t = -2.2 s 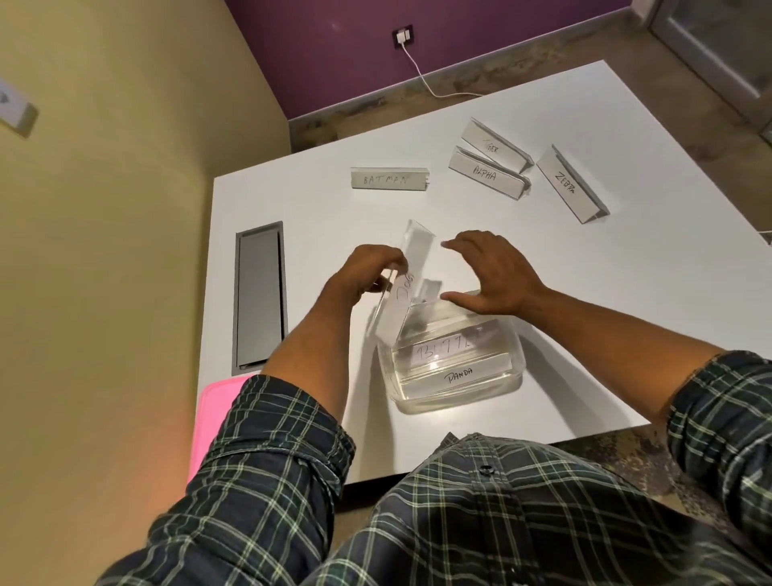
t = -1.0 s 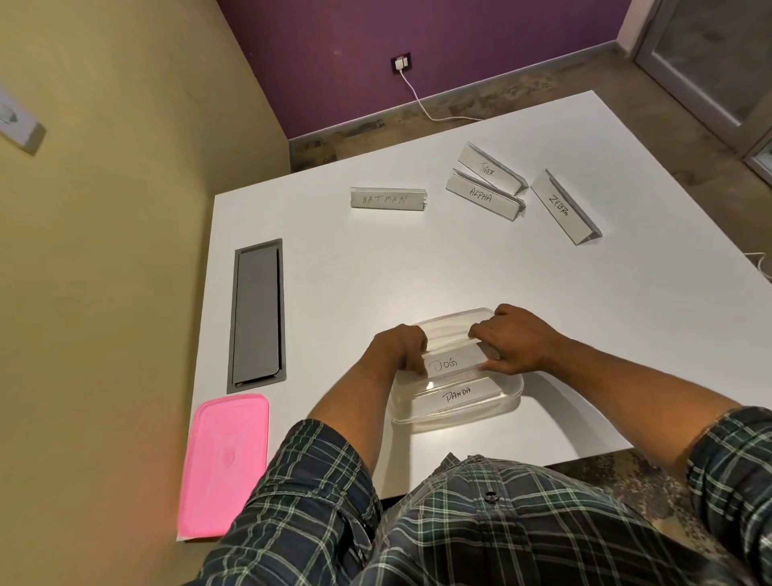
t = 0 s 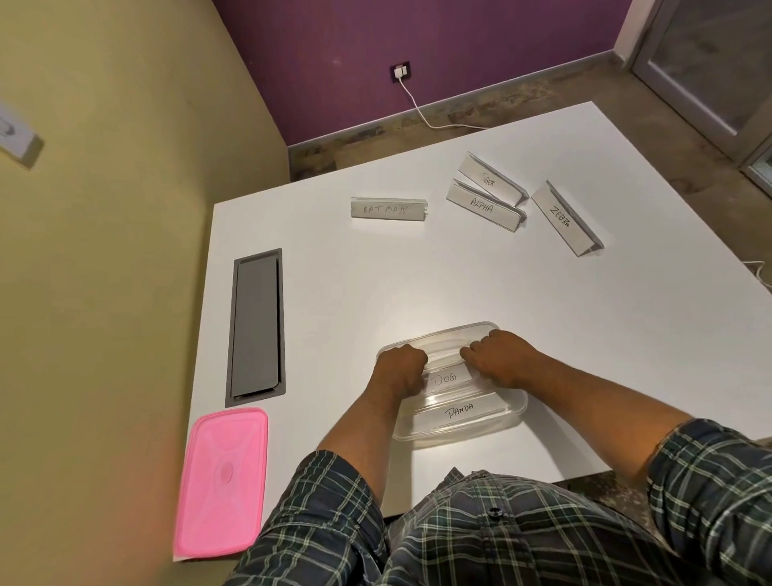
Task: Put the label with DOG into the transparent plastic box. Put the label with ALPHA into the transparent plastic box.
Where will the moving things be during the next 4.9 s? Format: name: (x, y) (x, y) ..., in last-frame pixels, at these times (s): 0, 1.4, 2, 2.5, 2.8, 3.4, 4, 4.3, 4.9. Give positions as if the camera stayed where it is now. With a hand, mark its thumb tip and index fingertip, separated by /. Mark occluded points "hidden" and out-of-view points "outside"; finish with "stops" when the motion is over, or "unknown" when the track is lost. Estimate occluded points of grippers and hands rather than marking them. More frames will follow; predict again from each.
ALPHA label: (485, 205) (485, 205) (490, 206) (485, 220) (476, 256) (440, 317) (455, 361) (458, 391) (453, 407)
left hand: (415, 378)/(413, 371) (471, 223)/(451, 201) (477, 199)/(456, 186) (450, 204)/(443, 205) (430, 249)/(420, 256) (390, 327)/(381, 323) (404, 377)/(402, 374) (411, 396)/(407, 382) (406, 408)/(409, 392)
right hand: (490, 360)/(477, 353) (508, 235)/(531, 219) (506, 235)/(531, 213) (522, 250)/(533, 220) (512, 283)/(524, 245) (485, 333)/(481, 292) (507, 366)/(490, 330) (507, 387)/(496, 358) (496, 382)/(483, 374)

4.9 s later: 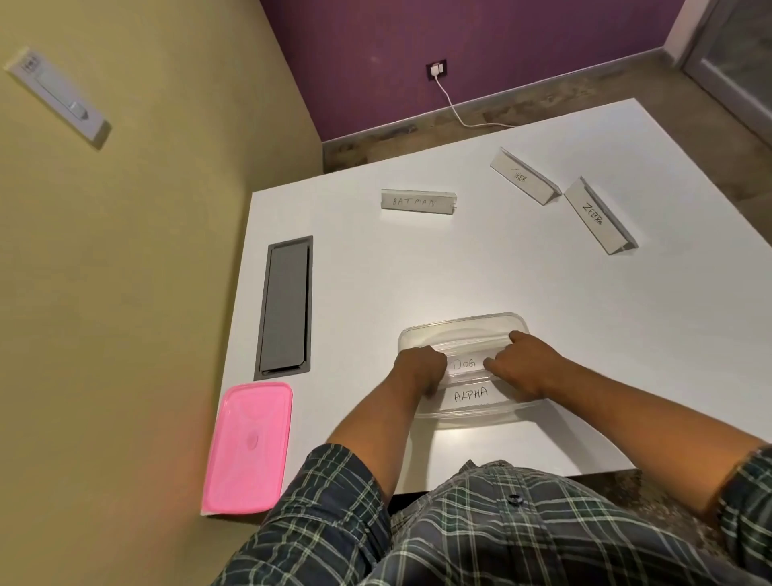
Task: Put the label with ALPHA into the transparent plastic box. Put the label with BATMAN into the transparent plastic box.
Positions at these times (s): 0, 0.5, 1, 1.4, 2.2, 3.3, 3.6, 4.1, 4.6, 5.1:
BATMAN label: (417, 202) (417, 202) (417, 202) (417, 202) (417, 202) (437, 236) (445, 268) (468, 315) (467, 354) (462, 359)
left hand: (424, 390)/(428, 376) (423, 394)/(426, 377) (433, 303)/(424, 311) (391, 246)/(388, 255) (398, 211)/(376, 196) (393, 235)/(391, 232) (399, 271)/(392, 265) (415, 319)/(415, 320) (423, 360)/(417, 348) (410, 350)/(414, 345)
right hand: (516, 372)/(503, 364) (509, 378)/(502, 367) (474, 309)/(488, 310) (481, 246)/(483, 240) (437, 222)/(462, 198) (467, 239)/(489, 208) (481, 279)/(485, 243) (511, 326)/(515, 292) (511, 362)/(508, 332) (512, 345)/(500, 331)

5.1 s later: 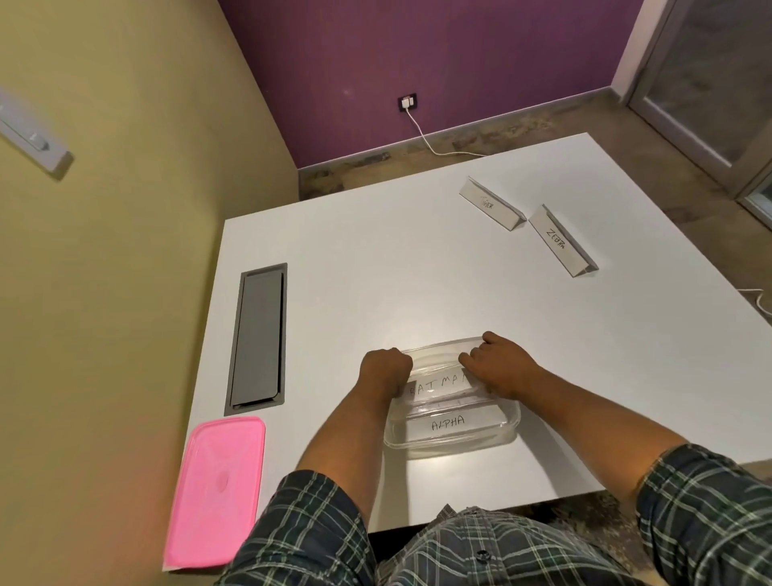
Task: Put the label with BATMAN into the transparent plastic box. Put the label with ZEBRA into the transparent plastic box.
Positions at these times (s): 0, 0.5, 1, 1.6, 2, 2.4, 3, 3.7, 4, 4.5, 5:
ZEBRA label: (561, 240) (561, 240) (561, 240) (561, 240) (564, 240) (565, 234) (547, 256) (441, 334) (437, 357) (443, 376) (447, 383)
left hand: (386, 378)/(390, 373) (395, 381)/(396, 377) (452, 303)/(446, 306) (546, 259)/(538, 242) (557, 263)/(565, 231) (559, 272)/(572, 242) (538, 246)/(508, 204) (406, 351)/(388, 330) (400, 388)/(381, 367) (410, 398)/(396, 376) (402, 395)/(399, 385)
right hand: (486, 369)/(474, 356) (476, 370)/(455, 342) (518, 286)/(518, 282) (582, 272)/(601, 263) (575, 265)/(598, 261) (575, 259)/(589, 257) (587, 283)/(589, 275) (492, 344)/(484, 317) (477, 370)/(465, 338) (491, 386)/(491, 358) (506, 379)/(504, 373)

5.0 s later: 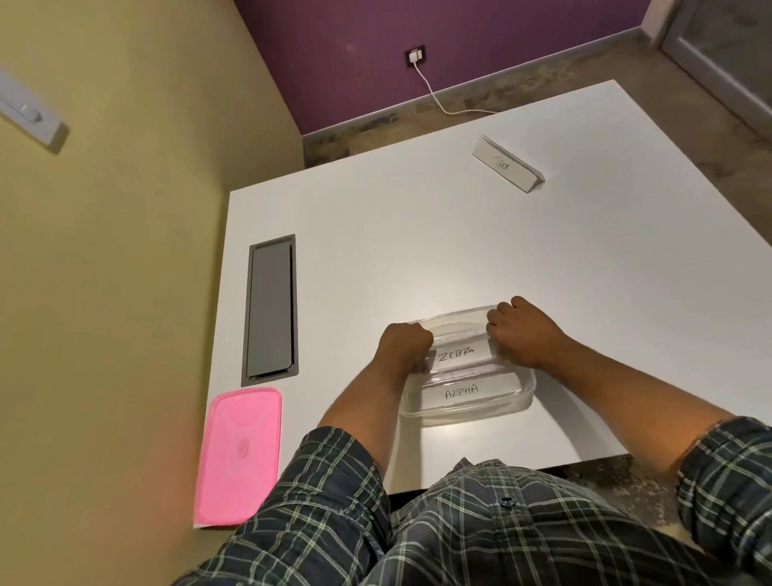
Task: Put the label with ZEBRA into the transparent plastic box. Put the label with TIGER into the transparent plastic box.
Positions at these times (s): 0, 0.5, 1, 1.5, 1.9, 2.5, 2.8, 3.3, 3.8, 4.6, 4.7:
TIGER label: (507, 164) (507, 164) (507, 164) (507, 164) (507, 164) (509, 165) (506, 168) (473, 207) (454, 257) (464, 354) (463, 363)
left hand: (414, 365)/(411, 355) (446, 344)/(423, 332) (468, 237)/(449, 215) (505, 201)/(484, 169) (493, 185)/(469, 156) (484, 161)/(474, 138) (481, 162)/(476, 152) (440, 218)/(424, 196) (415, 283)/(396, 264) (420, 380)/(410, 370) (419, 392)/(407, 379)
right hand: (521, 347)/(519, 342) (476, 310)/(486, 307) (540, 210)/(540, 223) (535, 194)/(545, 189) (528, 190)/(538, 190) (534, 181)/(536, 181) (536, 187)/(536, 188) (519, 209)/(520, 209) (496, 272)/(511, 248) (515, 348)/(493, 313) (512, 356)/(491, 324)

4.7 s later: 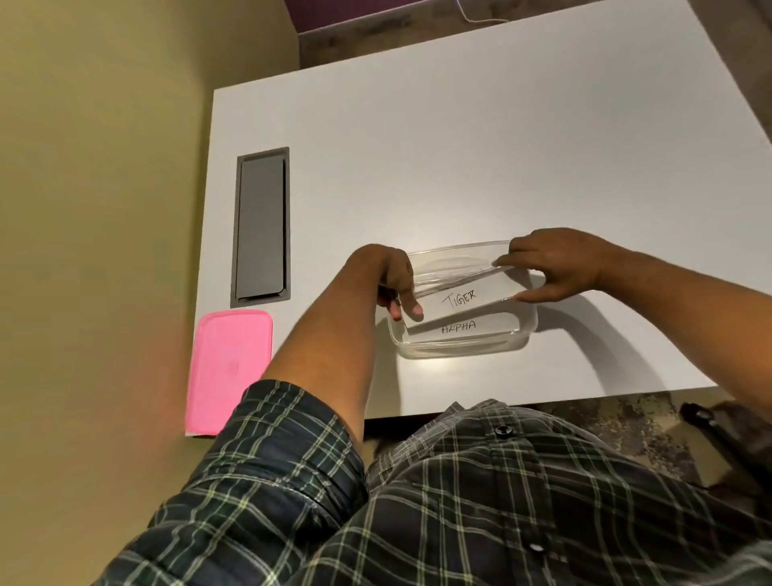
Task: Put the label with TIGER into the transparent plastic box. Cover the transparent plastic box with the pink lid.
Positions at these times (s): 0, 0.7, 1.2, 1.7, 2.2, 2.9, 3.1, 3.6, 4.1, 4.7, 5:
TIGER label: (466, 297) (464, 321) (460, 323) (455, 326) (455, 326) (455, 326) (455, 326) (455, 326) (455, 326) hidden hidden
pink lid: (227, 366) (227, 366) (227, 366) (227, 366) (227, 366) (232, 366) (234, 364) (267, 269) (392, 241) (456, 286) (457, 286)
left hand: (418, 322)/(405, 310) (415, 329)/(411, 308) (440, 296)/(403, 303) (303, 286)/(293, 288) (242, 379)/(184, 377) (227, 386)/(188, 405) (211, 385)/(186, 407) (187, 299)/(208, 309) (341, 271)/(329, 278) (399, 294)/(382, 269) (402, 295)/(384, 267)
right hand: (518, 294)/(501, 259) (510, 326)/(498, 295) (471, 315)/(474, 289) (362, 269)/(363, 265) (279, 327)/(263, 293) (256, 334)/(258, 322) (261, 315)/(255, 304) (293, 214)/(295, 218) (454, 208)/(441, 191) (526, 267)/(505, 245) (531, 266)/(505, 242)

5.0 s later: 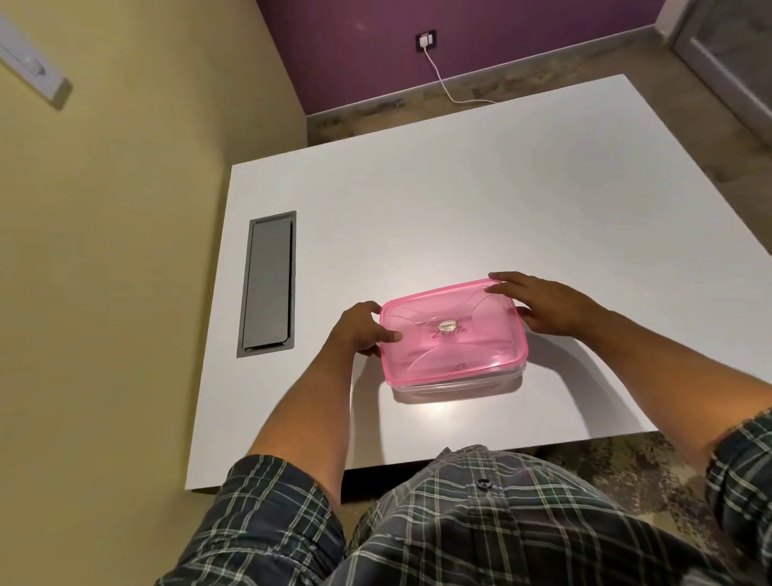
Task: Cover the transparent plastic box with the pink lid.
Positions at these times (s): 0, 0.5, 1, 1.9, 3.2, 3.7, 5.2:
pink lid: (451, 331) (452, 335) (457, 332) (450, 315) stops
transparent plastic box: (455, 353) (455, 353) (455, 353) (452, 336) stops
left hand: (399, 341)/(382, 316) (399, 344)/(382, 326) (394, 311)/(384, 325) (397, 313)/(387, 303) (397, 358)/(378, 284) (398, 377)/(382, 285) (413, 379)/(383, 286)
right hand: (518, 311)/(492, 290) (498, 318)/(494, 288) (494, 300)/(495, 283) (491, 313)/(498, 269) (505, 359)/(499, 265) (510, 359)/(506, 308) (517, 351)/(533, 344)

